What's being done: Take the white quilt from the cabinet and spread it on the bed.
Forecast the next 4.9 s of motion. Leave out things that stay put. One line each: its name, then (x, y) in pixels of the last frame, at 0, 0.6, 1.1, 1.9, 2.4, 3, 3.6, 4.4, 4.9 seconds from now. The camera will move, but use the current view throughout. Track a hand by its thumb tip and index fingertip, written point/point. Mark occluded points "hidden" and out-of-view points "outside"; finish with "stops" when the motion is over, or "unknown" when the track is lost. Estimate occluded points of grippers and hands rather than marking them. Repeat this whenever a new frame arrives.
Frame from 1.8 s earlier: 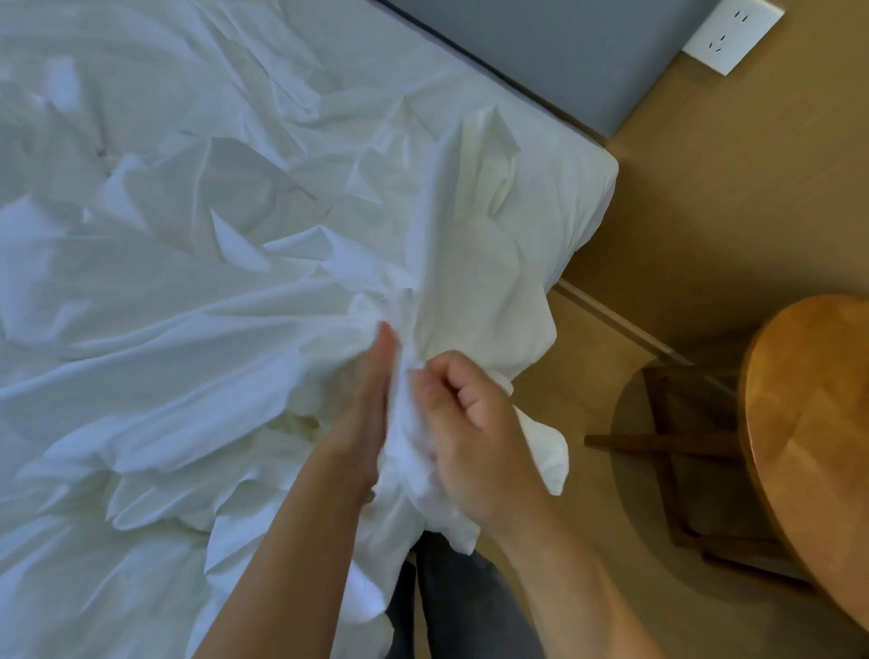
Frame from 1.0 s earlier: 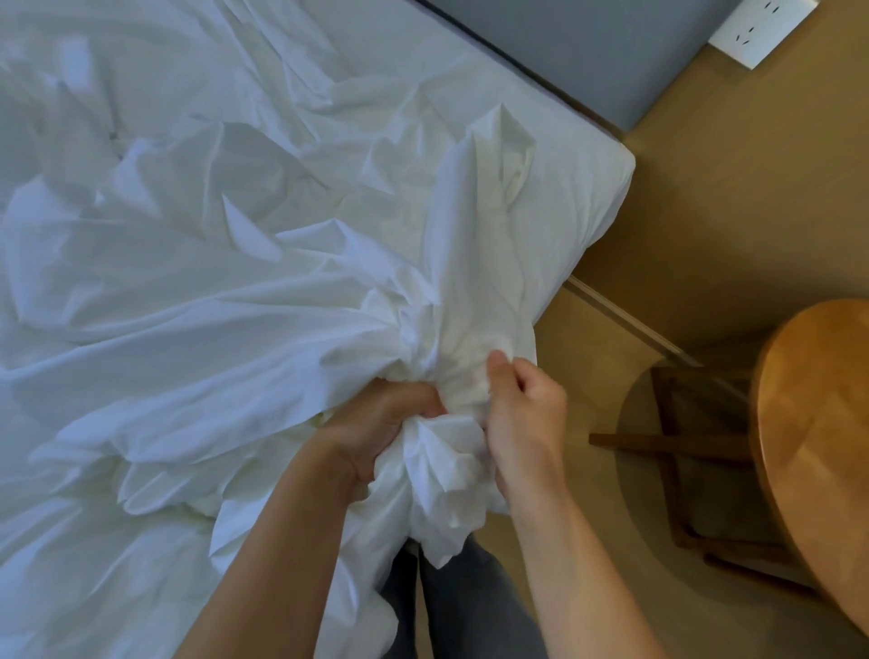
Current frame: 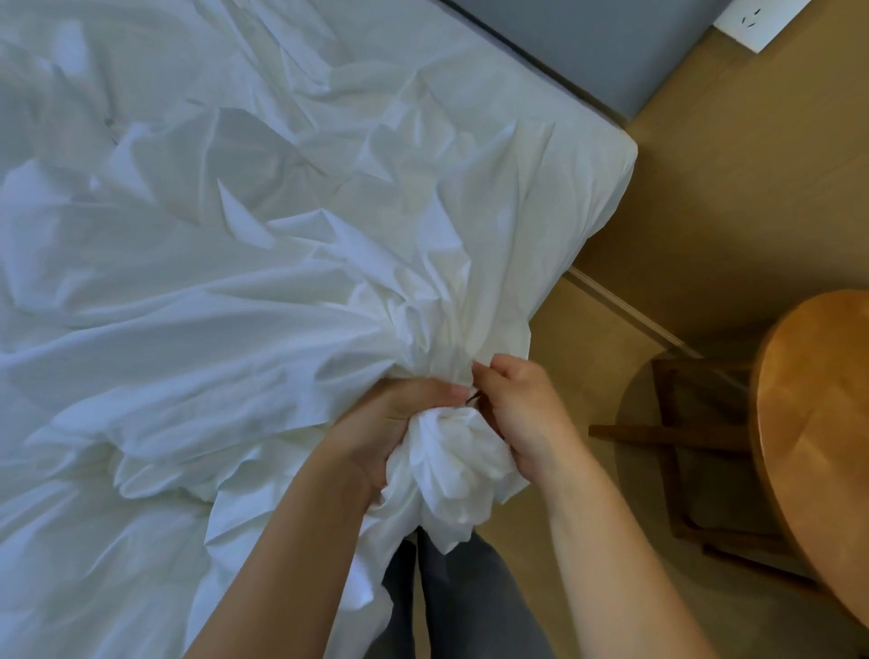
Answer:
white duvet cover: (319, 279) (321, 276) (328, 270) (292, 236) (306, 233) (298, 235) (301, 241) stops
left hand: (482, 408)/(487, 384) (472, 370)/(461, 337) (474, 350)/(467, 327) (468, 336)/(450, 298) (420, 318)/(423, 298) (448, 312)/(454, 298) (455, 347)/(458, 307) (451, 319)/(449, 309) (439, 338)/(444, 307)
right hand: (465, 353)/(474, 385) (479, 326)/(462, 327) (458, 316)/(484, 296) (433, 243)/(430, 267) (457, 260)/(520, 211) (381, 330)/(382, 247) (464, 244)/(463, 239) (510, 237)/(515, 251) (539, 285)/(553, 253)

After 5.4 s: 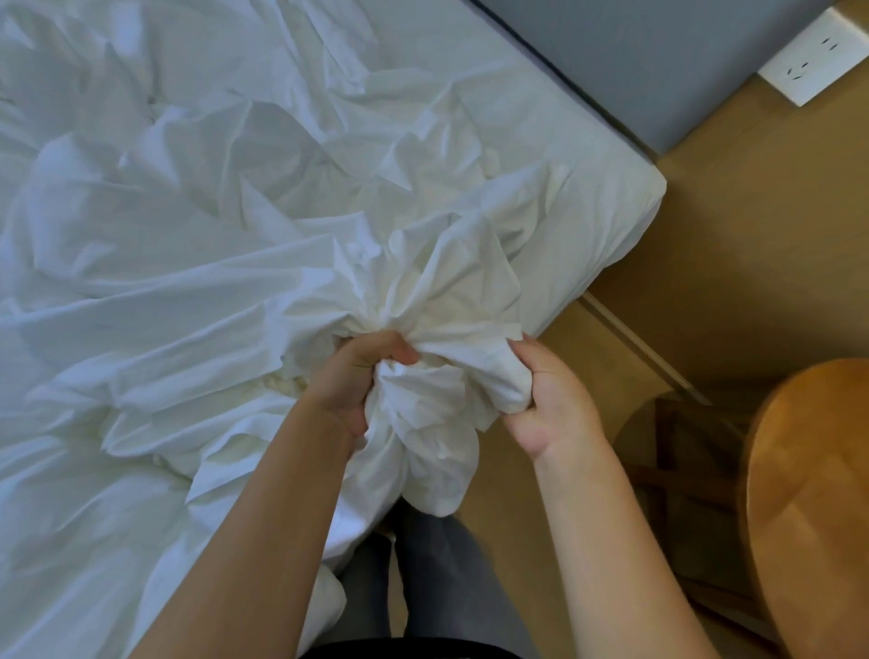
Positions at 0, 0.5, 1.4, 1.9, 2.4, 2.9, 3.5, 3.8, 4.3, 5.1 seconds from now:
left hand: (417, 364)/(433, 330) (440, 405)/(470, 374) (437, 372)/(438, 365) (447, 330)/(442, 324) (426, 352)/(426, 333) (461, 325)/(460, 330) (433, 357)/(437, 345) (445, 356)/(438, 345) (444, 345)/(433, 333) (422, 366)/(424, 326)
right hand: (494, 334)/(485, 321) (428, 336)/(443, 360) (449, 344)/(441, 355) (431, 322)/(425, 313) (475, 301)/(489, 312) (445, 338)/(425, 321) (429, 331)/(434, 340) (436, 316)/(434, 345) (434, 330)/(416, 334) (489, 274)/(490, 285)

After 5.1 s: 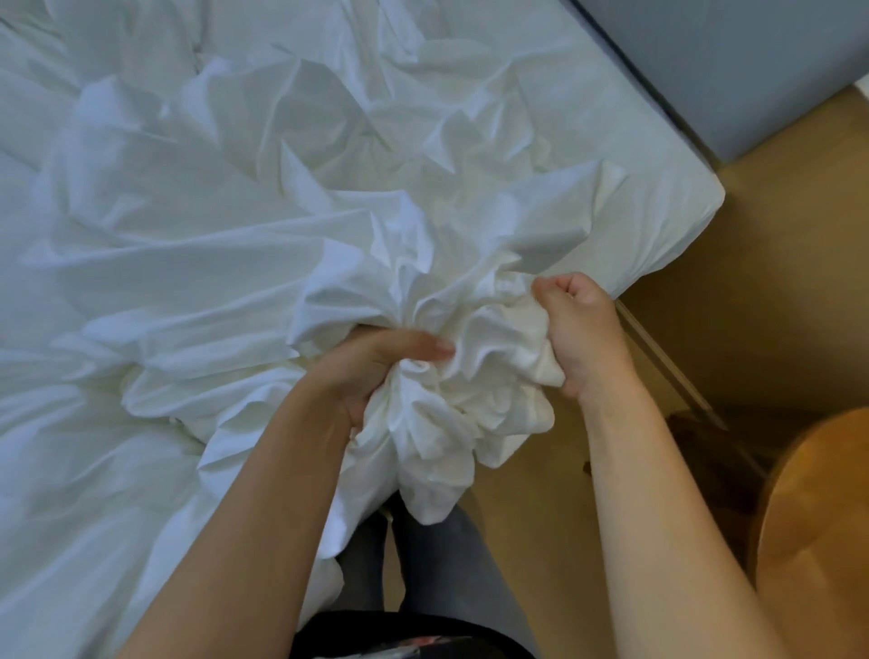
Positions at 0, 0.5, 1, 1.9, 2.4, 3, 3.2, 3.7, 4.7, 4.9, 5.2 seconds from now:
white duvet cover: (350, 231) (350, 231) (347, 230) (348, 238) (331, 235) (301, 187) (271, 171) (227, 178) (273, 230) (268, 234) (253, 253)
left hand: (455, 370)/(458, 324) (460, 346)/(456, 332) (425, 367)/(430, 348) (443, 374)/(442, 355) (435, 290)/(471, 317) (432, 302)/(384, 304) (419, 312)/(346, 339) (342, 215)/(351, 249) (413, 350)/(412, 397) (418, 368)/(419, 410) (407, 378)/(407, 408)
right hand: (533, 276)/(532, 288) (462, 284)/(461, 281) (496, 277)/(496, 300) (486, 329)/(492, 309) (365, 360)/(377, 317) (330, 393)/(321, 365) (314, 406)/(304, 369) (334, 409)/(315, 362) (352, 343)/(345, 341) (370, 361)/(361, 333) (358, 356)/(353, 338)

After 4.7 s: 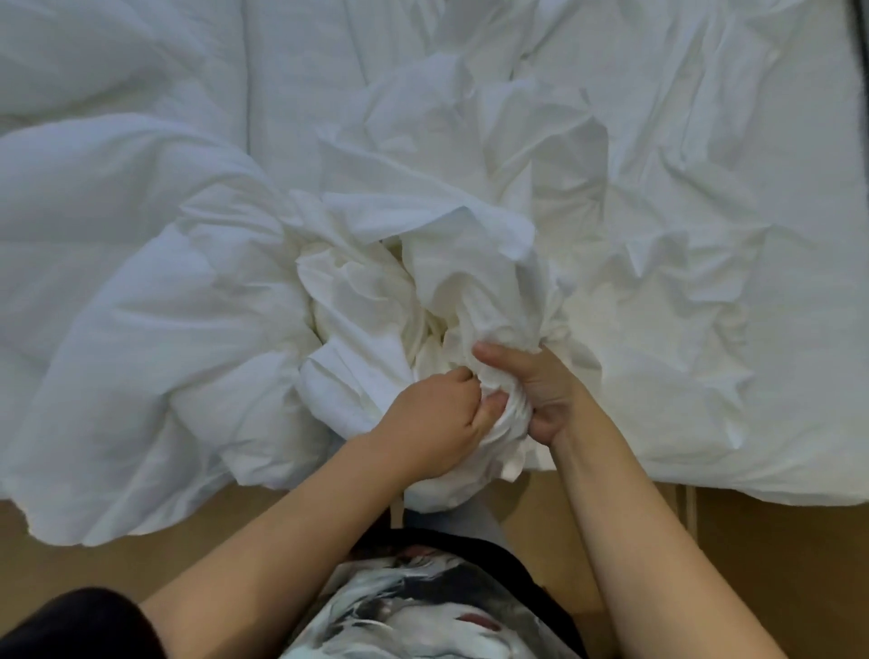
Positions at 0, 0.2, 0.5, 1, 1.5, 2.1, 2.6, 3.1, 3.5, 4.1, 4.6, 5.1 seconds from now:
white duvet cover: (482, 238) (475, 236) (458, 243) (412, 255) (410, 257) (424, 251) (418, 286) (412, 280) (393, 280) (295, 261) (314, 238) (350, 234)
white padded quilt: (122, 272) (122, 272) (122, 272) (122, 272) (122, 272) (122, 272) (102, 285) (78, 283) (77, 283) (6, 307) (25, 309) (22, 303)
left hand: (502, 389)/(474, 419) (495, 403)/(468, 430) (482, 404)/(463, 421) (420, 357)/(420, 370) (387, 335)/(371, 359) (405, 346)/(413, 360) (307, 431)/(298, 426) (250, 366)/(239, 364) (309, 382)/(313, 349) (150, 390)/(88, 365) (158, 374)/(162, 319) (294, 424)/(294, 353)
right hand: (468, 350)/(462, 342) (466, 368)/(475, 344) (463, 360)/(469, 345) (423, 397)/(423, 354) (431, 408)/(426, 381) (435, 383)/(452, 372) (435, 400)/(451, 375) (416, 402)/(418, 396) (385, 398)/(388, 374) (279, 391)/(291, 351) (304, 382)/(309, 344) (318, 370)/(331, 340)

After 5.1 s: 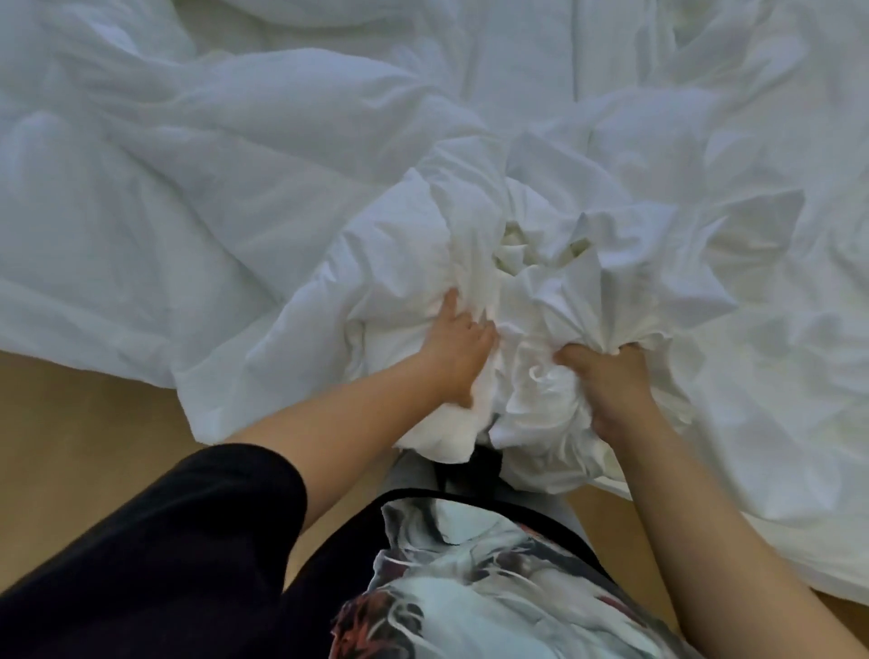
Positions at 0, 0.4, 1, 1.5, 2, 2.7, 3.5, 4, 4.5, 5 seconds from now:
white duvet cover: (645, 238) (648, 249) (643, 264) (682, 264) (773, 284) (769, 300) (773, 300) (763, 288) (735, 278) (734, 283)
white padded quilt: (258, 204) (261, 193) (326, 193) (399, 206) (486, 220) (461, 254) (488, 269) (480, 257) (454, 235) (458, 237)
left hand: (471, 391)/(480, 324) (386, 307)/(412, 295) (453, 395)/(470, 325) (639, 365)/(617, 361) (713, 412)/(703, 396) (677, 402)/(669, 419) (696, 425)/(706, 417) (676, 410)/(679, 408) (627, 387)/(631, 388) (617, 391)/(617, 388)
right hand: (554, 352)/(566, 327) (554, 352)/(570, 329) (564, 363)/(585, 339) (629, 388)/(631, 361) (736, 412)/(759, 376) (702, 415)/(738, 399) (677, 437)/(675, 412) (658, 413)/(663, 423) (653, 412)/(643, 404) (599, 404)/(607, 409)

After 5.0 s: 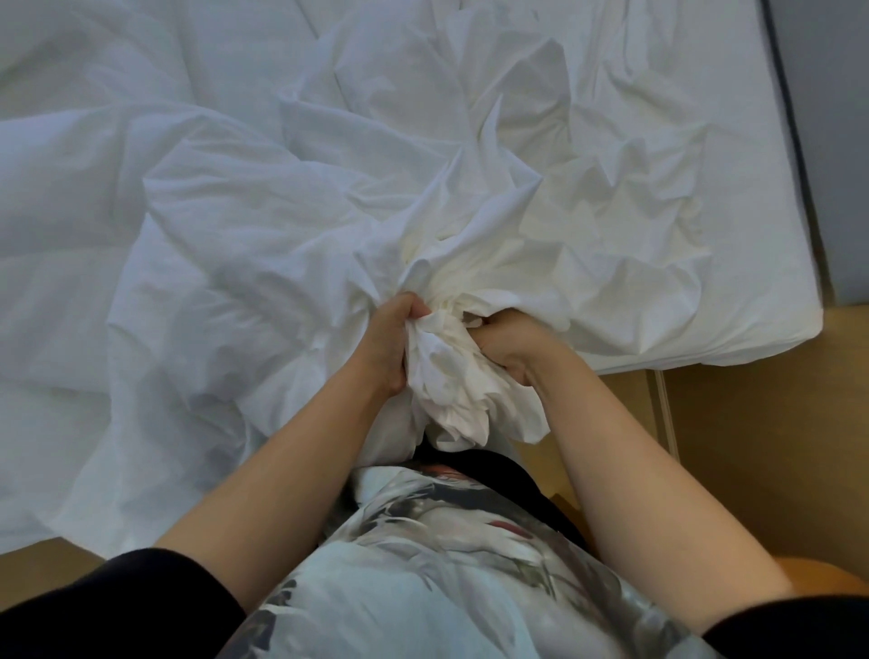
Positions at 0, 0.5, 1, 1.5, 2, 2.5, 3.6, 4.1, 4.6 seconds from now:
white duvet cover: (482, 170) (479, 165) (475, 175) (473, 173) (778, 104) (783, 132) (663, 132) (702, 105) (717, 116)
white padded quilt: (170, 265) (157, 266) (166, 268) (160, 276) (431, 224) (588, 185) (416, 164) (468, 181) (508, 183)
left hand: (434, 320)/(438, 315) (427, 276)/(426, 265) (436, 322)/(445, 306) (436, 278)/(434, 273) (839, 136)/(845, 138) (748, 173)/(725, 171) (540, 133)/(492, 166) (712, 133)/(679, 166) (786, 179)/(752, 224)
right hand: (442, 334)/(448, 336) (472, 294)/(476, 265) (467, 313)/(461, 311) (464, 280)/(451, 277) outside/(846, 141) (827, 176)/(805, 176) (792, 209)/(768, 195) (804, 194)/(794, 180) (744, 210)/(743, 199)

